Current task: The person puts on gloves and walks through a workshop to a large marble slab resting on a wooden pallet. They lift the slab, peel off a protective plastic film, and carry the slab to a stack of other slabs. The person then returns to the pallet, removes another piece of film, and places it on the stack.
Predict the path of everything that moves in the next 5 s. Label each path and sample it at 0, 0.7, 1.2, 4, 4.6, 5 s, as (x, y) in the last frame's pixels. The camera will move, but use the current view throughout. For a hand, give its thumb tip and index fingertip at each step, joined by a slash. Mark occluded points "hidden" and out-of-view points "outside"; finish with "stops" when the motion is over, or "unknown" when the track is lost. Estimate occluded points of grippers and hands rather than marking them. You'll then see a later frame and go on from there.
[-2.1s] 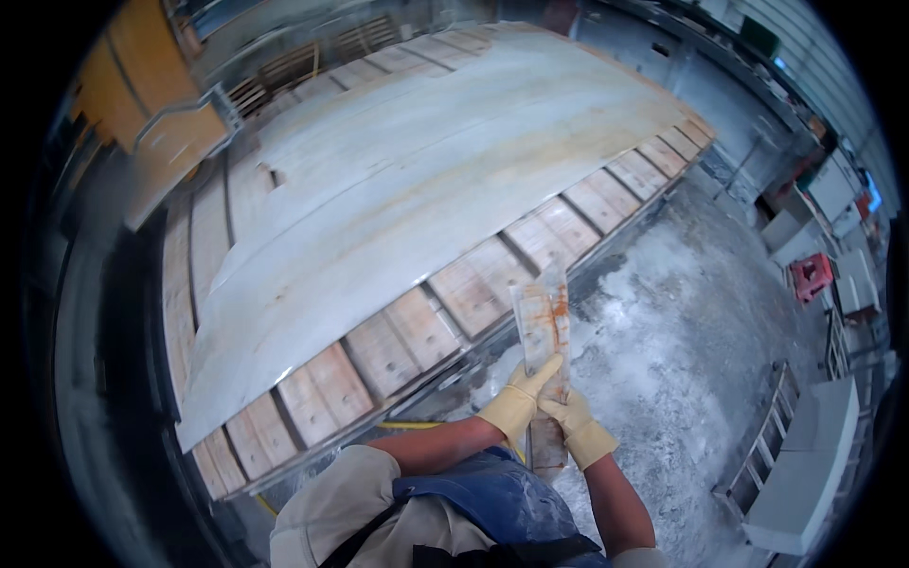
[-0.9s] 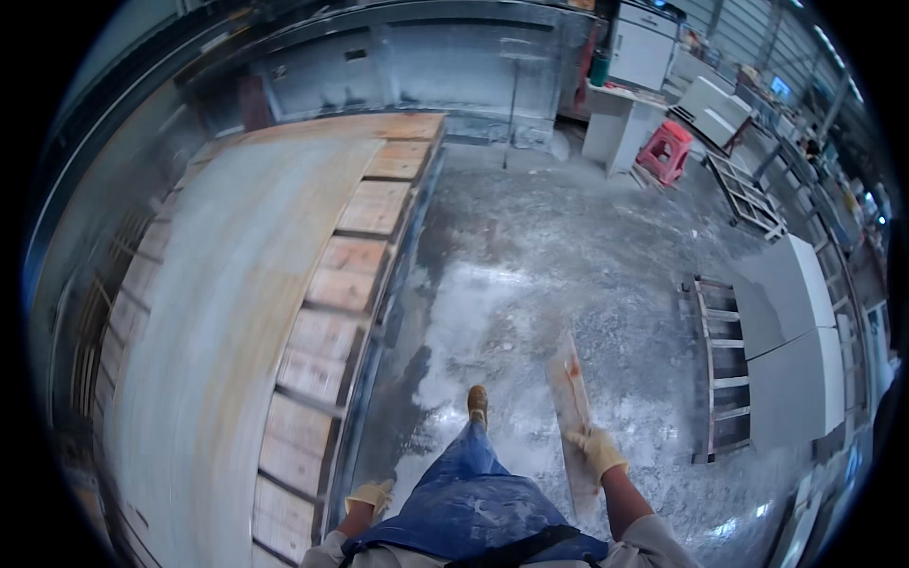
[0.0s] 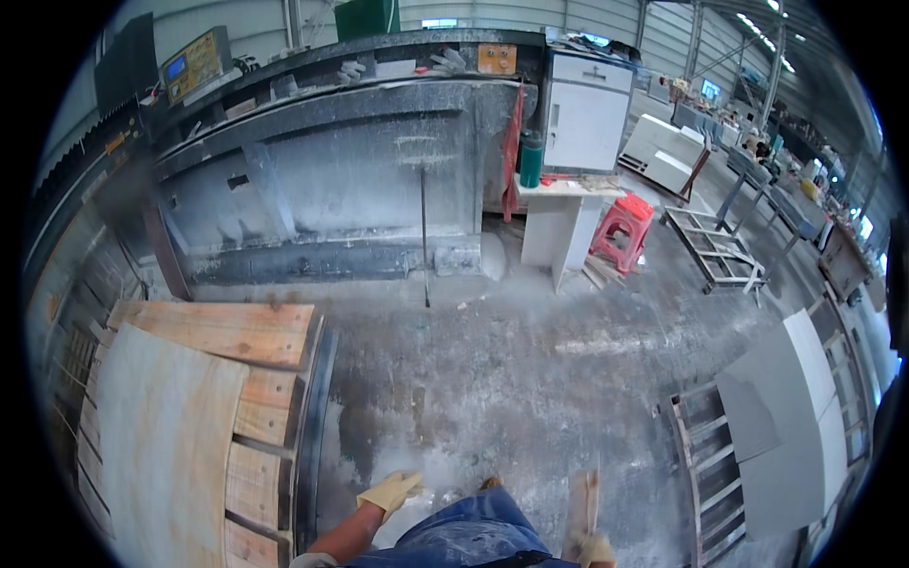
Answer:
narrow rust-stained marble strip: (582, 523) (637, 144) (572, 78) hidden hidden hidden
left hand: (419, 475)/(420, 477) (395, 335)/(392, 346) (403, 266)/(401, 279) (380, 312)/(384, 329) (438, 336)/(448, 345) (476, 328)/(480, 331)
right hand: (580, 530)/(576, 522) (661, 124)/(654, 124) (575, 67)/(594, 62) (409, 94)/(400, 105) (360, 261)/(374, 269) (336, 283)/(351, 286)

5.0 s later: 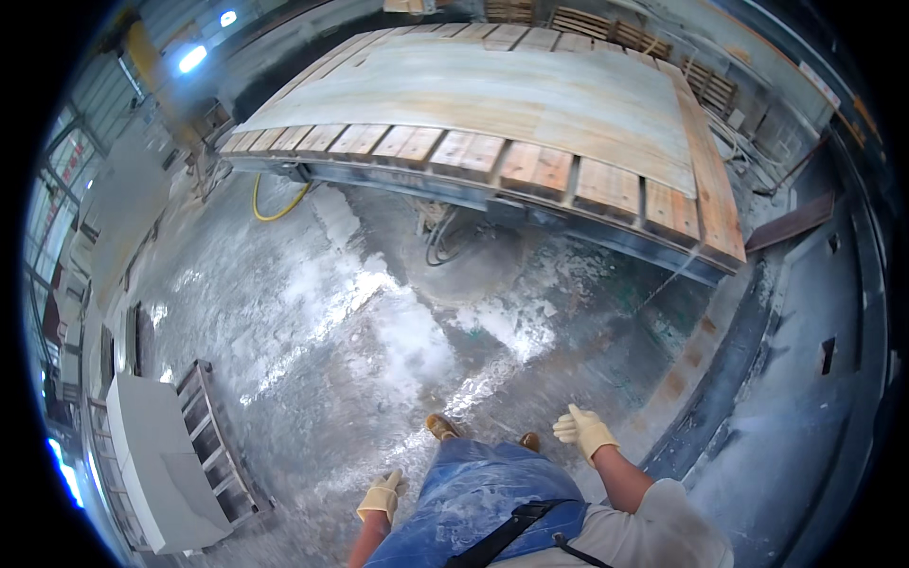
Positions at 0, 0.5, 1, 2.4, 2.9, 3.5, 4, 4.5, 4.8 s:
left hand: (397, 472)/(403, 475) (352, 464)/(358, 467) (340, 469)/(341, 462) (192, 388)/(199, 394) (188, 363)/(193, 372) (192, 304)/(195, 312) (197, 249)/(200, 256) (200, 210)/(201, 218) (201, 194)/(201, 202)
right hand: (575, 405)/(562, 420) (490, 388)/(490, 404) (422, 362)/(433, 376) (210, 320)/(213, 331) (182, 281)/(189, 293) (194, 242)/(197, 253) (208, 206)/(210, 215) (218, 156)/(221, 163) (233, 136)/(240, 137)

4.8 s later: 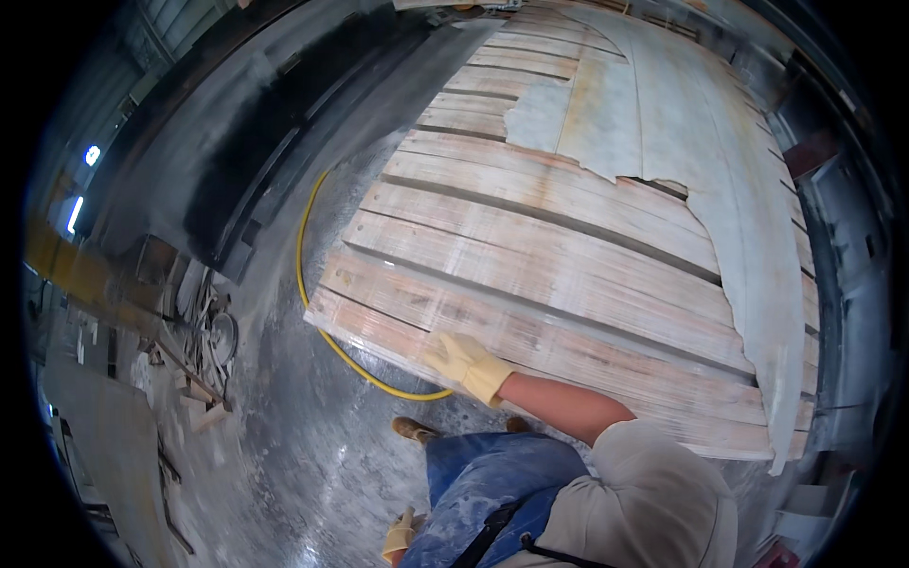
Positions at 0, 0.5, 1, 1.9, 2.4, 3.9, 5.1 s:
oblong grey-white marble offcut: (537, 115) (537, 115) (537, 115) (537, 115) (537, 115) (556, 113) (496, 100)
left hand: (418, 511)/(414, 514) (308, 444)/(317, 450) (280, 374)/(287, 383) (260, 280)/(264, 289) (272, 245)/(274, 255) (341, 129)/(337, 139) (414, 76)/(413, 85)
right hand: (433, 355)/(441, 341) (416, 304)/(438, 287) (422, 300)/(440, 282) (363, 257)/(383, 249) (364, 266)/(383, 254) (531, 113)/(547, 114) (481, 100)/(497, 100)

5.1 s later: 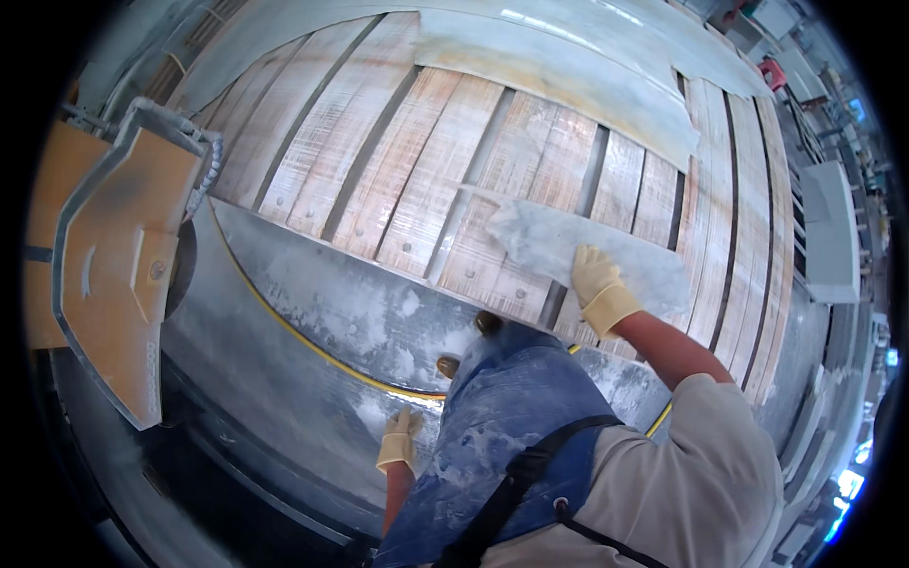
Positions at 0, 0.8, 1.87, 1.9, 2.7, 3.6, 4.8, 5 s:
oblong grey-white marble offcut: (589, 258) (539, 282) hidden hidden hidden hidden (585, 278) (585, 278)
tapered jagged marble offcut: (213, 68) (213, 68) (213, 68) (213, 68) (207, 77) (214, 76) (309, 173) (330, 195)
left hand: (406, 410)/(409, 408) (340, 421)/(342, 412) (73, 261)/(50, 261) (72, 260)/(48, 261) (73, 203)/(53, 231) (111, 172)/(95, 187) (250, 248)/(269, 248) (260, 218)/(293, 230)
right hand: (584, 284)/(588, 257) (442, 301)/(440, 260) (286, 109)/(286, 85) (286, 103)/(287, 79) (244, 86)/(245, 74) (256, 83)/(256, 68) (417, 235)/(418, 209) (429, 274)/(431, 247)

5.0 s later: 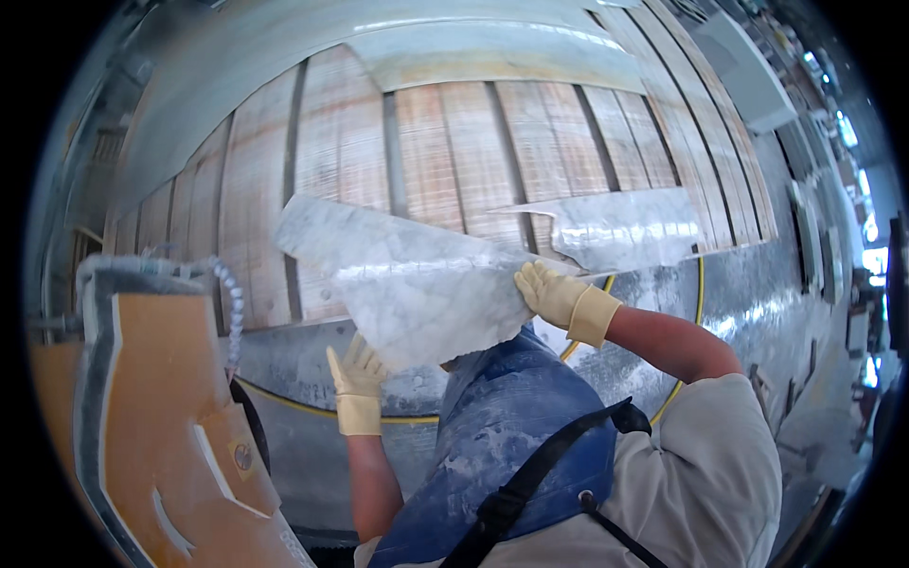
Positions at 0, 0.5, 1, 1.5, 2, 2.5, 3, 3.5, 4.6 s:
oblong grey-white marble offcut: (619, 230) (619, 230) (619, 230) (619, 230) (619, 230) (615, 219) (602, 225) (607, 230) (643, 353)
tapered jagged marble offcut: (419, 281) (557, 195) (576, 135) (515, 97) (622, 97) (580, 142) (565, 136) (507, 198) (522, 383)
left hand: (328, 348)/(361, 337) (391, 271)/(393, 255) (415, 205)/(422, 210) (436, 181)/(425, 134) (442, 166)/(446, 157) (467, 153)/(463, 142) (497, 183)/(479, 139) (467, 271)/(442, 233) (504, 405)/(494, 396)
right hand: (536, 298)/(521, 274) (582, 247)/(568, 234) (569, 229)/(555, 207) (551, 230)/(538, 209) (593, 205)/(613, 175) (639, 267)/(645, 236) (624, 245)/(620, 210) (634, 247)/(624, 223) (644, 370)/(657, 370)

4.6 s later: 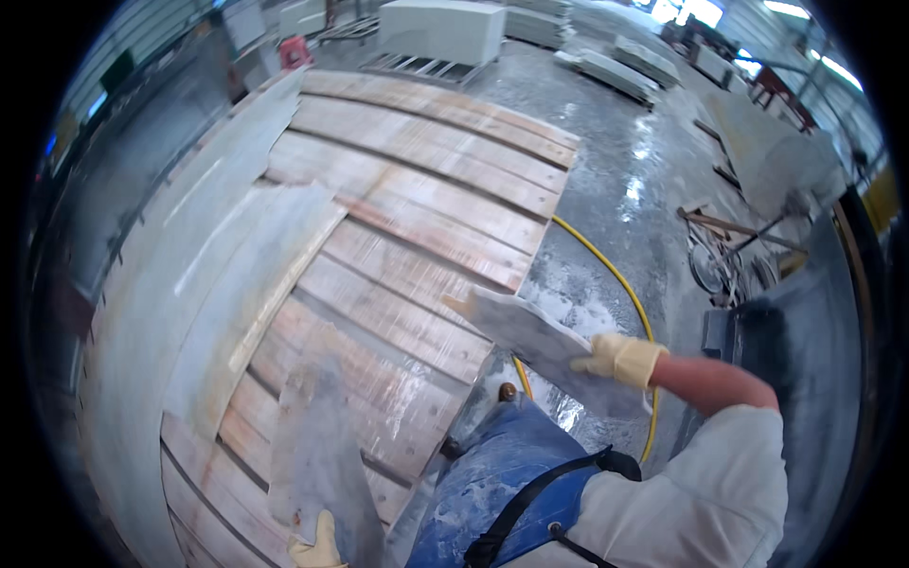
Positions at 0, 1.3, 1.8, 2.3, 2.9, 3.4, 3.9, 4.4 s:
oblong grey-white marble offcut: (554, 351) (665, 322) (675, 293) (703, 240) (703, 183) (699, 160) (731, 130) (738, 120)
tapered jagged marble offcut: (320, 461) (597, 198) (621, 147) (631, 118) (651, 92) (659, 78) (660, 76) (665, 65)
left hand: (321, 513)/(300, 498) (582, 202)/(570, 205) (615, 147)/(609, 150) (631, 118)/(622, 122) (646, 89)/(638, 92) (657, 73)/(648, 73) (660, 71)/(653, 71) (665, 60)/(659, 61)
right hand: (576, 367)/(597, 360) (664, 345)/(666, 360) (669, 314)/(671, 331) (699, 257)/(703, 272) (706, 193)/(709, 202) (701, 168)/(701, 174) (730, 130)/(733, 140) (741, 121)/(742, 124)

